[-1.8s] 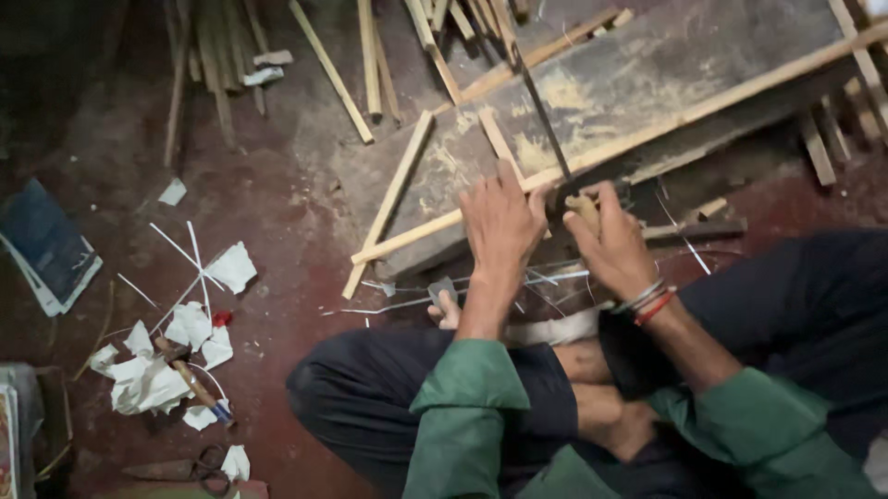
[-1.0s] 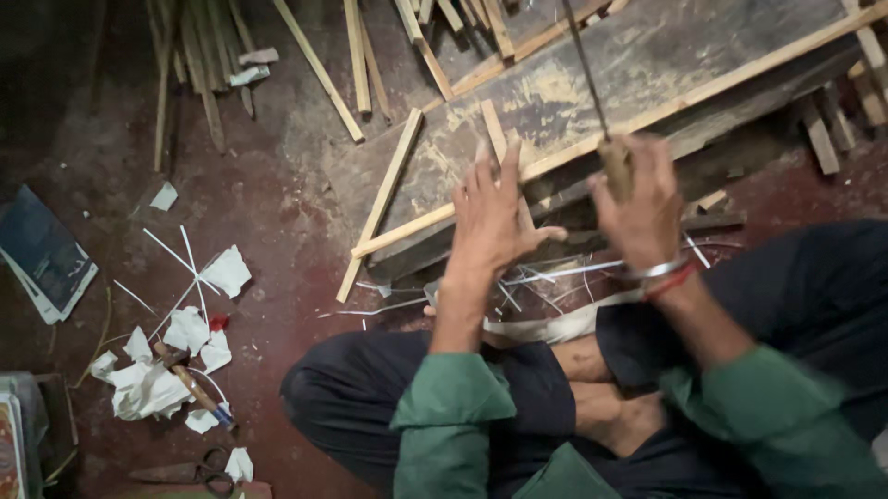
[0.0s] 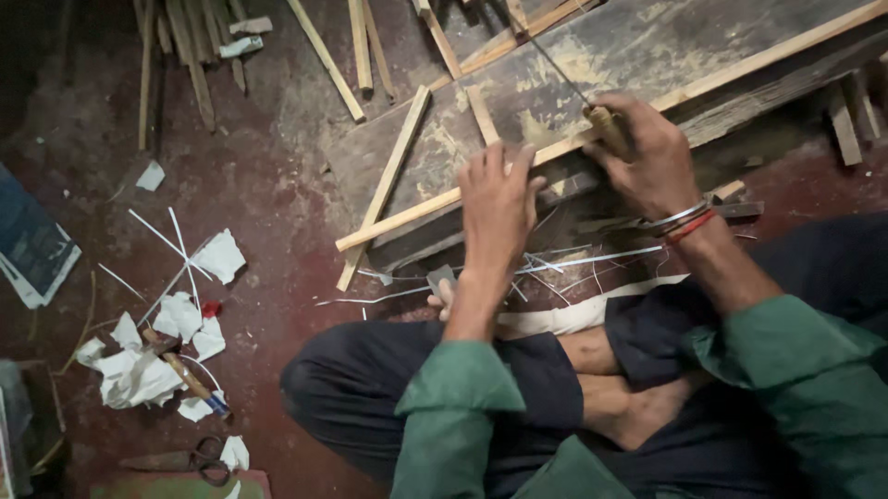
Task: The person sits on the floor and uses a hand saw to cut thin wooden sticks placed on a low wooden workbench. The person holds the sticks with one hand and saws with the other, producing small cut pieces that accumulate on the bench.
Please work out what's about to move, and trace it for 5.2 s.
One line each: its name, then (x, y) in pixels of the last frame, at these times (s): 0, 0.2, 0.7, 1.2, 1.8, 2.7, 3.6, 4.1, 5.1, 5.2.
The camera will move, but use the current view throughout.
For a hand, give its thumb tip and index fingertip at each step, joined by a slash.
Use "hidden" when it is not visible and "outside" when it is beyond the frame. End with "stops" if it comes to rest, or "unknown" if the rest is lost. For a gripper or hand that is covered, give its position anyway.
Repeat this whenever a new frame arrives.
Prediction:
hand saw with wooden handle: (583, 100) (622, 115) (562, 143) (558, 143) (554, 145) (558, 142) (559, 139) (570, 174) (554, 137) (561, 157)
long thin wooden stick: (619, 123) (613, 129) (617, 129) (619, 128) (611, 131) (600, 137) (592, 128) (597, 136) (594, 128) (597, 138)
left hand: (542, 181)/(528, 143) (528, 174)/(532, 151) (537, 170)/(532, 151) (534, 173)/(533, 154) (534, 183)/(533, 155) (532, 182)/(533, 158) (540, 184)/(538, 155) (530, 192)/(534, 161) (525, 184)/(535, 158) (524, 184)/(534, 155)
right hand: (583, 141)/(599, 96) (607, 154)/(625, 123) (571, 191)/(575, 171) (562, 198)/(577, 181) (562, 198)/(572, 179) (565, 194)/(572, 176) (566, 207)/(577, 183) (584, 220)/(588, 200) (581, 188)/(580, 194) (579, 189)/(577, 195)

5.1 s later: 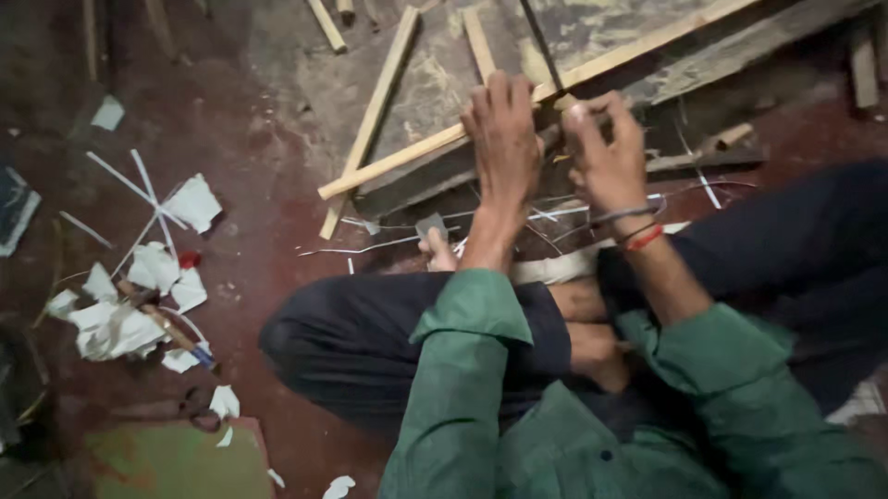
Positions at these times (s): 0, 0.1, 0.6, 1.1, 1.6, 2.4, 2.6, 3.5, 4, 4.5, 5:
hand saw with wooden handle: (554, 76) (561, 99) (548, 78) (554, 103) (563, 125) (561, 126) (541, 80) (550, 87) (553, 103) (563, 106) (569, 157)
long thin wooden stick: (597, 67) (600, 78) (583, 72) (586, 88) (591, 74) (581, 64) (568, 66) (585, 89) (588, 101) (602, 91) (607, 107)
left hand: (521, 131)/(531, 101) (520, 131)/(530, 99) (524, 138)/(527, 102) (512, 129)/(525, 96) (507, 114)/(515, 74) (501, 115)/(510, 83) (521, 130)/(513, 92) (515, 132)/(525, 95) (515, 121)/(524, 90) (514, 105)/(523, 74) (519, 131)/(524, 96)
right hand: (581, 134)/(579, 141) (580, 135)/(577, 143) (583, 145)/(583, 143) (572, 137)/(577, 139) (570, 120)/(565, 111) (589, 159)/(588, 167) (572, 134)/(571, 142) (566, 124)/(570, 132) (560, 116)/(564, 119) (573, 121)/(585, 106) (577, 152)/(581, 138)

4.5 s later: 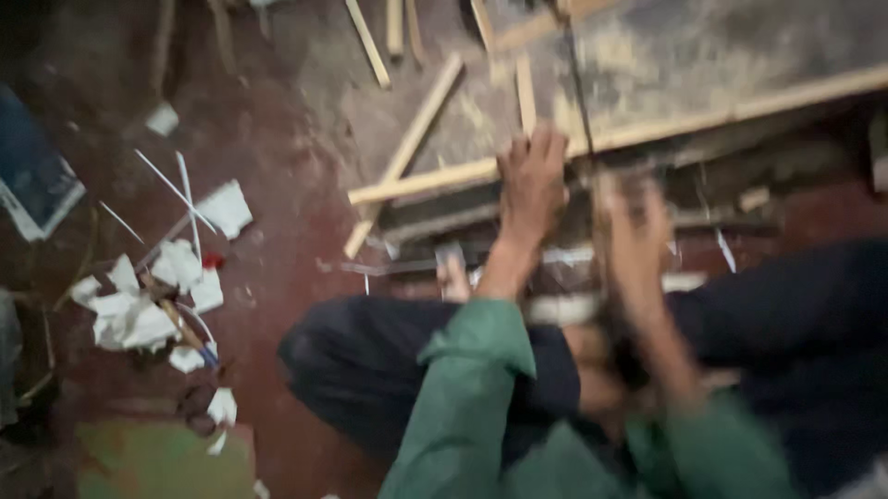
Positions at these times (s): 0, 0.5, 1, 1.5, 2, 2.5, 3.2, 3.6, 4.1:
hand saw with wooden handle: (590, 146) (595, 194) (596, 176) (582, 138) (581, 134) (595, 180) (568, 127) (583, 147) (577, 114)
long thin wooden stick: (629, 134) (632, 149) (641, 141) (624, 129) (622, 133) (629, 131) (612, 114) (625, 108) (623, 101)
left hand: (543, 143)/(553, 115) (545, 167)/(552, 134) (552, 166)/(559, 133) (559, 180)/(561, 156) (551, 181)/(559, 150) (550, 164)/(557, 130) (548, 171)/(548, 137) (538, 153)/(550, 123) (545, 173)/(549, 135)
right hand: (599, 161)/(611, 147) (603, 190)/(607, 177) (608, 204)/(614, 205) (606, 205)/(605, 202) (603, 193)/(605, 195) (585, 215)/(588, 227) (595, 162)/(592, 163) (602, 185)/(601, 190) (600, 167)/(599, 174)

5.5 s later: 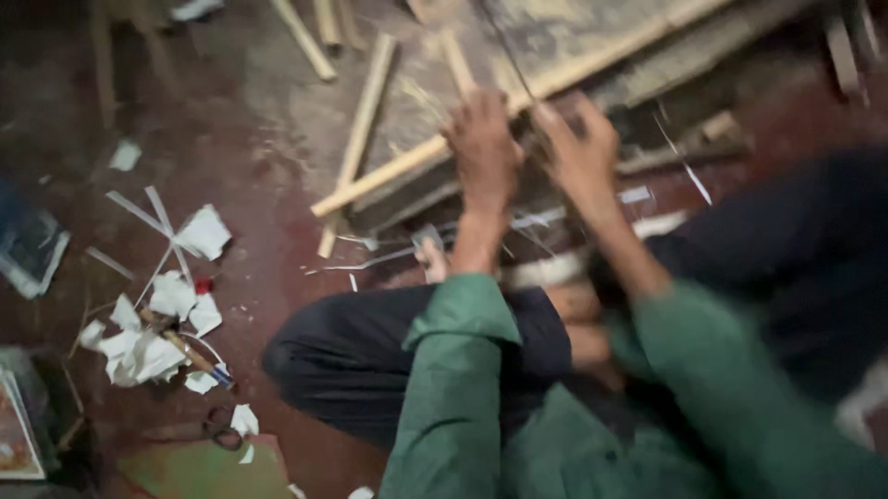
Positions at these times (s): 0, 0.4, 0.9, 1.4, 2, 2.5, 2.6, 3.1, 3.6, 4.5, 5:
hand saw with wooden handle: (529, 91) (542, 120) (525, 99) (545, 143) (547, 134) (533, 111) (544, 136) (529, 96) (543, 141) (524, 116) (526, 117)
long thin wooden stick: (580, 68) (581, 60) (573, 77) (588, 81) (577, 81) (576, 69) (581, 78) (555, 57) (563, 71) (568, 85) (550, 91)
left hand: (503, 136)/(506, 104) (499, 132)/(502, 99) (493, 136)/(502, 106) (491, 125)/(499, 90) (487, 121)/(494, 88) (497, 122)/(496, 84) (491, 115)/(494, 82) (504, 137)/(503, 102) (492, 123)/(493, 83) (461, 81)/(447, 97) (459, 74)/(439, 83)
right hand: (554, 133)/(553, 138) (570, 162)/(567, 160) (552, 136)/(551, 144) (558, 143)/(553, 145) (554, 144)/(553, 141) (555, 149)/(554, 150) (555, 141)/(554, 146) (561, 149)/(561, 153) (561, 160)/(555, 162) (547, 155)/(544, 157) (548, 153)/(547, 155)

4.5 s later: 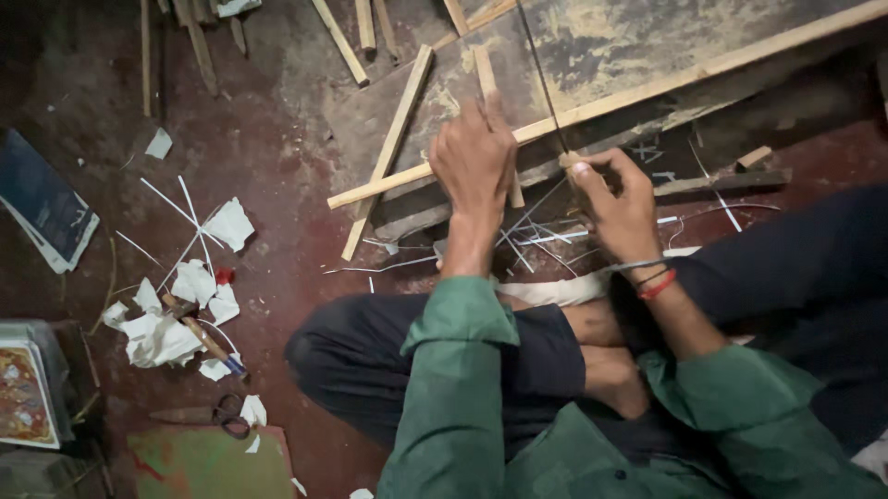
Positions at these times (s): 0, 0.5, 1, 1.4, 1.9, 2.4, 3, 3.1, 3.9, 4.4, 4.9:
hand saw with wooden handle: (559, 133) (561, 134) (559, 109) (574, 166) (564, 112) (572, 130) (586, 155) (617, 151) (690, 195) (759, 244) (736, 14)
long thin wooden stick: (608, 105) (588, 110) (598, 87) (598, 106) (589, 98) (598, 108) (761, 68) (761, 68) (761, 68) (761, 68) (773, 60)
short sawn wooden piece: hidden hidden hidden hidden hidden hidden (439, 152) (447, 164) (477, 230) hidden hidden
medium-length wooden stick: (387, 152) (387, 152) (387, 152) (387, 152) (387, 152) (387, 152) (387, 152) (387, 152) (387, 152) (387, 152) (404, 117)
left hand: (497, 95)/(482, 110) (495, 87)/(474, 95) (500, 99)/(471, 74) (499, 90)/(463, 59) (510, 105)/(475, 70) (508, 96)/(479, 70) (504, 98)/(478, 77) (506, 99)/(479, 79) (584, 227)/(562, 201) outside (400, 141)/(389, 128)
right hand: (580, 174)/(576, 176) (582, 173)/(579, 174) (585, 156)/(584, 158) (585, 167)/(582, 165) (595, 176)/(593, 177) (591, 170)/(590, 170) (615, 202)/(613, 209) (646, 204)/(643, 208) (721, 251)/(707, 241) (719, 251)/(748, 211) (778, 81)/(803, 41)

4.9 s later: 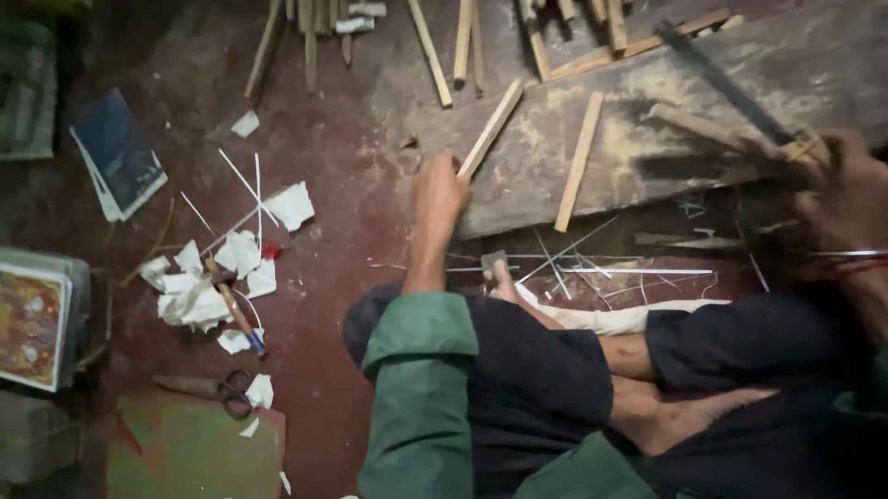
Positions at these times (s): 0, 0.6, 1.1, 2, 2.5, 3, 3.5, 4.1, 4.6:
hand saw with wooden handle: (760, 119) (575, 152) (539, 173) (789, 183) (812, 188) (790, 144) (758, 141) (755, 118) (704, 102)
long thin wooden stick: (791, 155) (784, 127) (703, 124) (654, 152) (672, 150) (677, 138) (655, 144) (661, 141) (676, 121)
medium-length wooden stick: (476, 152) (406, 119) (402, 75) (631, 211) (637, 214) (620, 178) (599, 179) (600, 166) (603, 159)
left hand: (463, 174)/(455, 163) (415, 139)/(419, 132) (411, 107)/(396, 81) (586, 237)/(617, 200) (475, 196)/(470, 167) (469, 184)/(472, 179) (493, 195)/(472, 184) (485, 189)/(476, 182) (485, 187)/(474, 183)
right hand: (793, 174)/(815, 146) (642, 140)/(637, 130) (612, 175)/(592, 135) (744, 194)/(749, 185) (755, 195)/(763, 195) (731, 153)/(746, 153) (704, 157)/(719, 154) (696, 148)/(720, 137) (716, 142)/(735, 106)

